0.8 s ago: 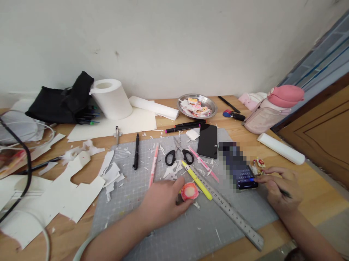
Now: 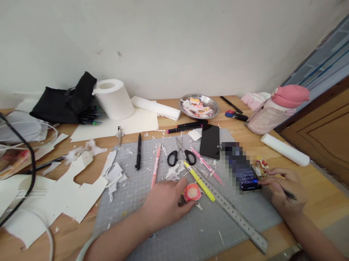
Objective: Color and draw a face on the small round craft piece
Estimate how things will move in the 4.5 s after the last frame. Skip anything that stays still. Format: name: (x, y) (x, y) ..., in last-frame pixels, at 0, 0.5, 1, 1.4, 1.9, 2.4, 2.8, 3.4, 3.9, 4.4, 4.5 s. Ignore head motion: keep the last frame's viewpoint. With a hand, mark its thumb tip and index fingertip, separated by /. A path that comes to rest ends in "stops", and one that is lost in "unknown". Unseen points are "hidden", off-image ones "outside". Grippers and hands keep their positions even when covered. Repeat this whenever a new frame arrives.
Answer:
thin black drawing pen: (288, 194) (287, 192) (271, 178) (277, 179) (278, 179) (277, 179) (278, 179) (280, 182) (283, 184) (286, 187) (287, 188)
right hand: (271, 180)/(260, 185) (270, 179)/(260, 184) (261, 170)/(248, 167) (266, 169)/(252, 167) (266, 169)/(252, 167) (266, 169)/(251, 168) (266, 169)/(251, 168) (267, 170)/(253, 172) (268, 172)/(255, 173) (272, 174)/(258, 177) (272, 175)/(260, 179)

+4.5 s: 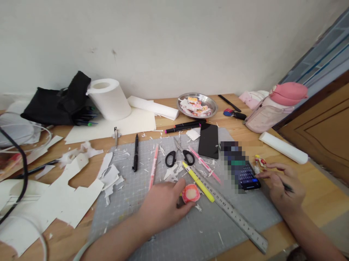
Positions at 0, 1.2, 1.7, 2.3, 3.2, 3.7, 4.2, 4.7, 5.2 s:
thin black drawing pen: (286, 187) (283, 185) (277, 187) (276, 189) (263, 188) (283, 191) (275, 194) (278, 186) (268, 188)
right hand: (272, 174)/(259, 178) (269, 173)/(256, 176) (264, 176)/(250, 175) (260, 176)/(248, 174) (249, 185)/(237, 172) (268, 178)/(257, 181) (262, 180)/(250, 181) (265, 175)/(254, 177) (256, 177)/(245, 174)

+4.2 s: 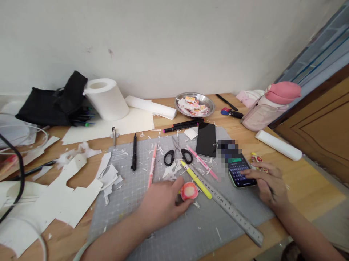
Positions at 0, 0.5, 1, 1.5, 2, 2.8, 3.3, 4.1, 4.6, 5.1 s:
thin black drawing pen: (270, 189) (273, 182) (264, 184) (259, 184) (271, 184) (273, 185) (269, 189) (283, 191) (279, 188) (261, 173)
right hand: (257, 176)/(247, 177) (261, 171)/(251, 174) (253, 174)/(242, 172) (245, 176)/(236, 173) (259, 174)/(249, 175) (261, 174)/(252, 180) (255, 177)/(248, 182) (266, 177)/(257, 182) (266, 176)/(257, 182) (252, 167)/(243, 160)

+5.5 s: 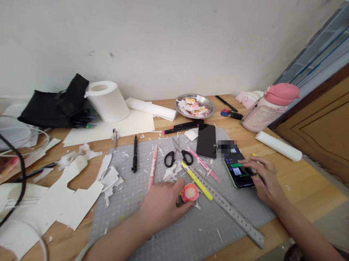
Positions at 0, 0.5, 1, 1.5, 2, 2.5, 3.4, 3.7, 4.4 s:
thin black drawing pen: (262, 178) (268, 180) (263, 185) (267, 173) (276, 164) (261, 159) (259, 158) (265, 162) (266, 161)
left hand: (190, 201)/(179, 196) (189, 201)/(180, 196) (190, 203)/(179, 195) (193, 203)/(181, 192) (189, 193)/(181, 190) stops
right hand: (250, 175)/(241, 166) (254, 174)/(244, 168) (250, 176)/(240, 172) (258, 165)/(243, 160) (265, 151)/(248, 159) (252, 151)/(239, 153) (248, 150)/(237, 150) (255, 151)/(243, 160) (254, 150)/(242, 157)

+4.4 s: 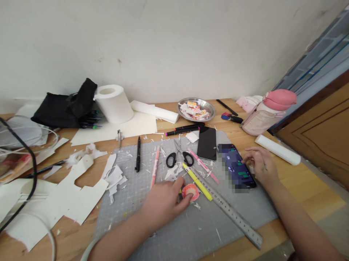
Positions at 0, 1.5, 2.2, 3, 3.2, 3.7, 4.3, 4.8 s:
thin black drawing pen: (264, 163) (262, 170) (269, 174) (271, 174) (264, 167) (261, 163) (262, 164) (265, 165)
right hand: (252, 152)/(241, 159) (246, 163)/(240, 170) (254, 168)/(250, 179) (255, 166)/(249, 176) (250, 160)/(243, 166) (250, 156)/(240, 159) (250, 157)/(243, 165) (252, 157)/(245, 164)

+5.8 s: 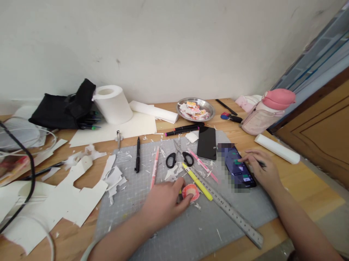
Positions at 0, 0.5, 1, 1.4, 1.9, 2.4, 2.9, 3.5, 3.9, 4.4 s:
thin black drawing pen: (261, 163) (265, 164) (265, 165) (264, 164) (262, 164) (267, 167) (263, 164) (267, 168) (265, 163) (262, 161)
right hand: (248, 156)/(241, 161) (252, 156)/(244, 160) (251, 156)/(245, 165) (252, 156)/(244, 161) (250, 156)/(243, 163) (252, 159)/(246, 167) (251, 156)/(243, 162) (252, 160)/(245, 169) (252, 155)/(243, 160) (252, 155)/(241, 157)

